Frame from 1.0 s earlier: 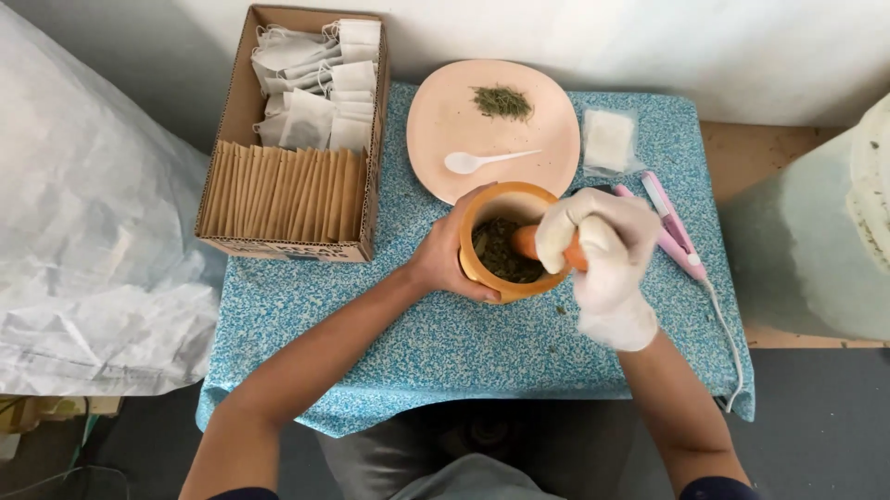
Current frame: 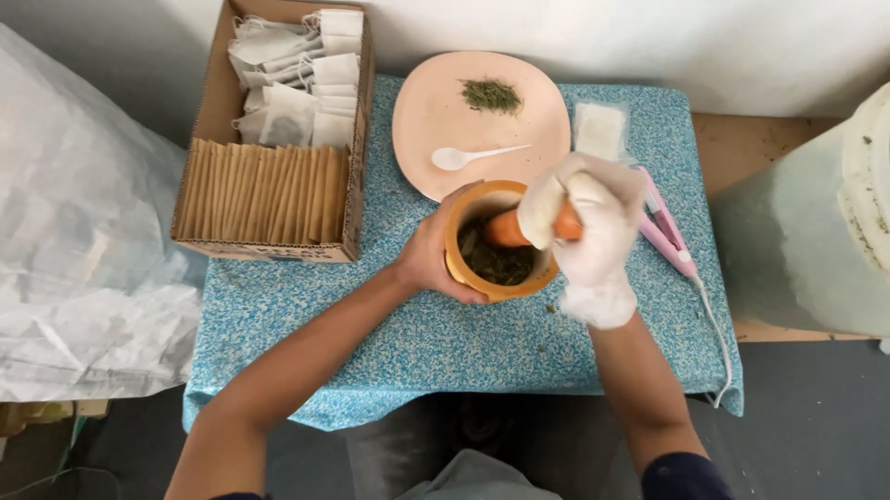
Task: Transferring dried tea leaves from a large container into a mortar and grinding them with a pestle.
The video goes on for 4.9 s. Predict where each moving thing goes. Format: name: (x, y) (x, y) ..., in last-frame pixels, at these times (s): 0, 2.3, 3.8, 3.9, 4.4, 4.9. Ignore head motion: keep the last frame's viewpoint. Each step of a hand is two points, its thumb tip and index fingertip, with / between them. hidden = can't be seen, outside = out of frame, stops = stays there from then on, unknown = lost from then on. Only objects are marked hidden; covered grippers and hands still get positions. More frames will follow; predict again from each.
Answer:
orange wooden pestle: (535, 225) (538, 217) (571, 255) (538, 251) (550, 235) (534, 231)
right hand: (557, 193)/(531, 231) (564, 221)/(573, 234) (600, 249)/(589, 219) (574, 243)/(567, 218) (566, 240)/(594, 265) (545, 214)/(550, 265)

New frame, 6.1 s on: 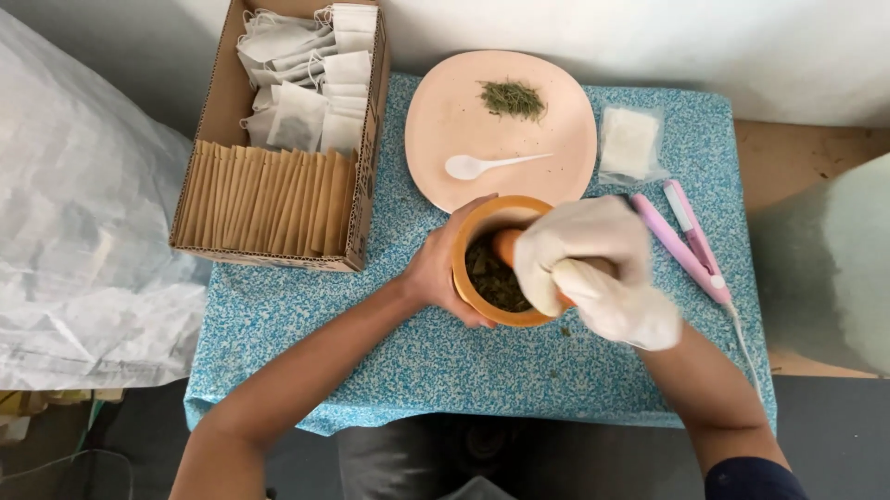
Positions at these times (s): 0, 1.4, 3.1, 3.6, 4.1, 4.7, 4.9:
orange wooden pestle: (537, 268) (582, 282) (532, 270) (568, 285) (546, 282) (533, 272) (539, 281)
left hand: (492, 314)/(491, 194) (492, 316)/(490, 193) (495, 317)/(492, 192) (508, 324)/(494, 197) (457, 289)/(493, 206) (438, 249)/(489, 225) (441, 236)/(492, 221)
right hand: (545, 262)/(573, 314) (615, 303)/(643, 319) (596, 254)/(604, 286) (581, 295)/(599, 341) (551, 270)/(565, 326) (561, 266)/(557, 305) (557, 295)/(558, 331)

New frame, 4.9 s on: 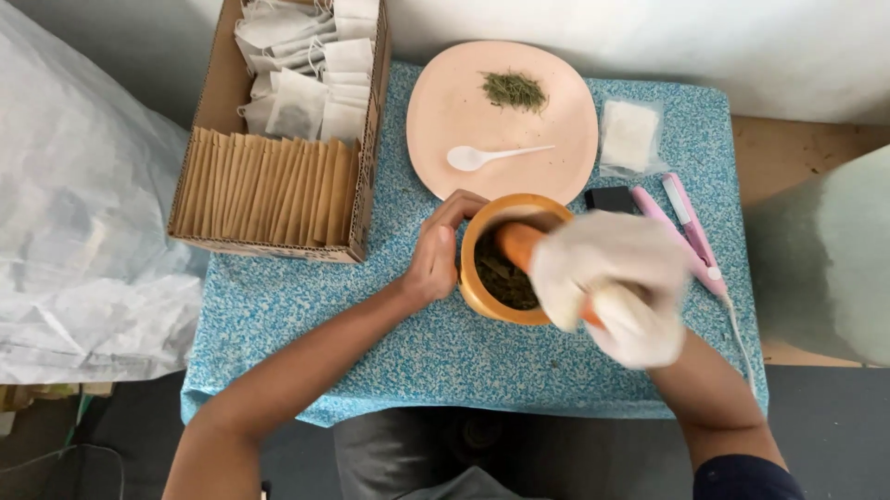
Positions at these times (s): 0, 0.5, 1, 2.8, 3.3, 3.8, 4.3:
orange wooden pestle: (551, 274) (578, 262) (542, 262) (547, 265) (576, 271) (549, 268) (549, 278)
right hand: (569, 288)/(570, 323) (603, 299)/(627, 300) (582, 278)/(581, 290) (565, 250)/(564, 306) (634, 255)/(651, 291) (562, 278)/(573, 303) (569, 282)/(571, 327)

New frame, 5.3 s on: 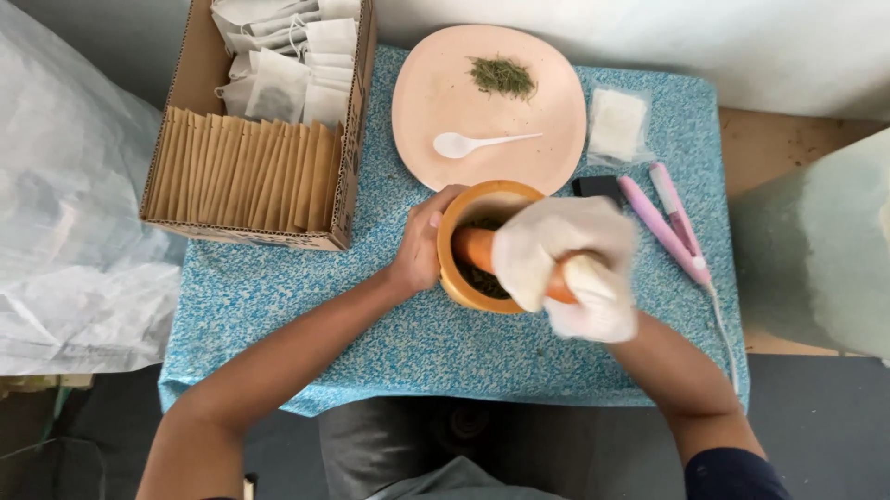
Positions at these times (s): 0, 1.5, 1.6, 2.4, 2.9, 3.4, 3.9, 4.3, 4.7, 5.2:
orange wooden pestle: (515, 265) (552, 268) (529, 265) (537, 249) (558, 236) (523, 238) (553, 251) (505, 248) (534, 251) (512, 266)
left hand: (431, 206)/(489, 199) (430, 253)/(482, 191) (431, 261)/(480, 183) (449, 284)/(477, 177) (446, 284)/(476, 181) (448, 282)/(478, 178) (446, 282)/(476, 179) (447, 280)/(475, 180) (447, 278)/(474, 178) (430, 292)/(475, 178)
right hand: (543, 263)/(531, 312) (560, 247)/(560, 302) (555, 227)/(534, 267) (595, 241)/(586, 229) (595, 277)/(594, 227) (563, 229)/(543, 251) (552, 280)/(549, 306) (529, 261)/(527, 309) (559, 250)/(551, 243) (542, 276)/(525, 285)

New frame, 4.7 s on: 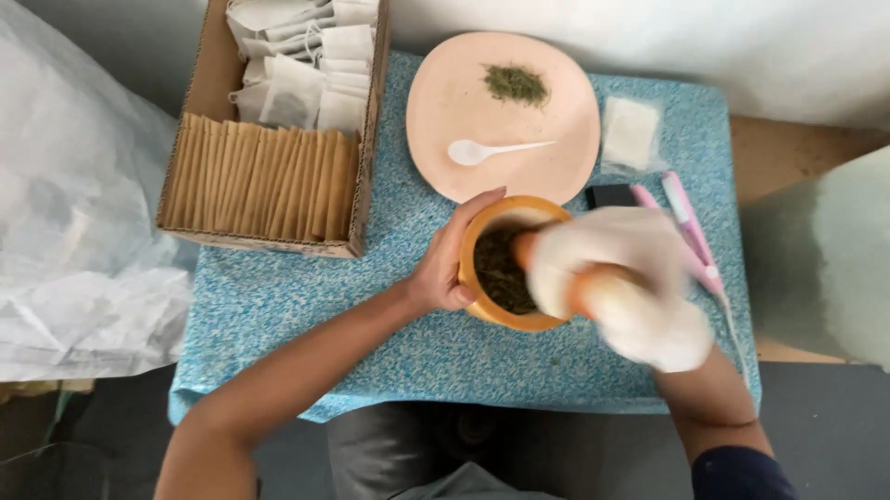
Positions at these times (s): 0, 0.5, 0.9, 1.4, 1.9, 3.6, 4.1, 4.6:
orange wooden pestle: (563, 274) (544, 291) (575, 311) (582, 301) (614, 297) (637, 234) (630, 278) (590, 269)
left hand: (470, 297)/(496, 196) (452, 310)/(495, 195) (483, 324)/(496, 191) (478, 317)/(500, 193) (475, 319)/(509, 193) (484, 313)/(505, 199) stops
right hand: (594, 277)/(576, 265) (579, 304)/(555, 309) (589, 363)/(575, 303) (645, 337)/(609, 289) (699, 282)/(647, 282) (688, 131)/(675, 189) (639, 181)/(646, 209) (681, 222)/(599, 306)

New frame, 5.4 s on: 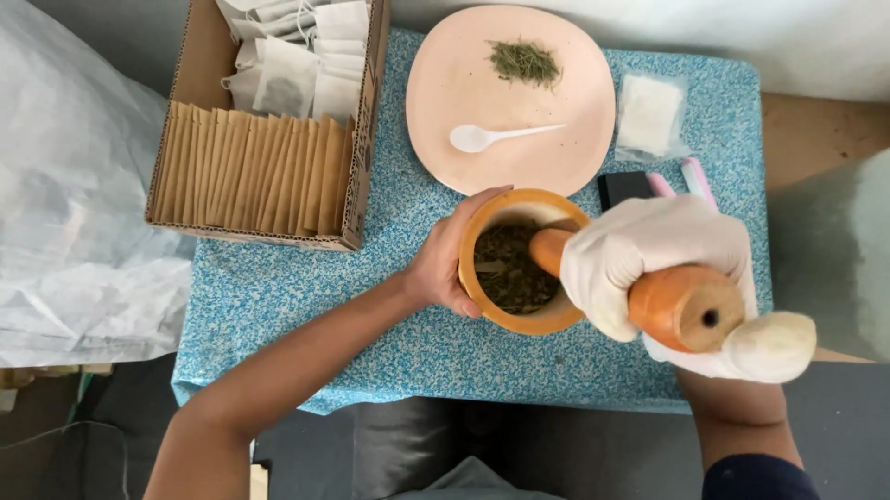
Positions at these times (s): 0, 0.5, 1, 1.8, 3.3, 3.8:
orange wooden pestle: (626, 282) (576, 263) (613, 260) (613, 266) (613, 257) (576, 253)
right hand: (800, 341)/(631, 335) (618, 307)/(532, 235) (621, 254)/(622, 260) (744, 312)/(612, 327) (681, 232)/(608, 303) (626, 252)/(591, 299)

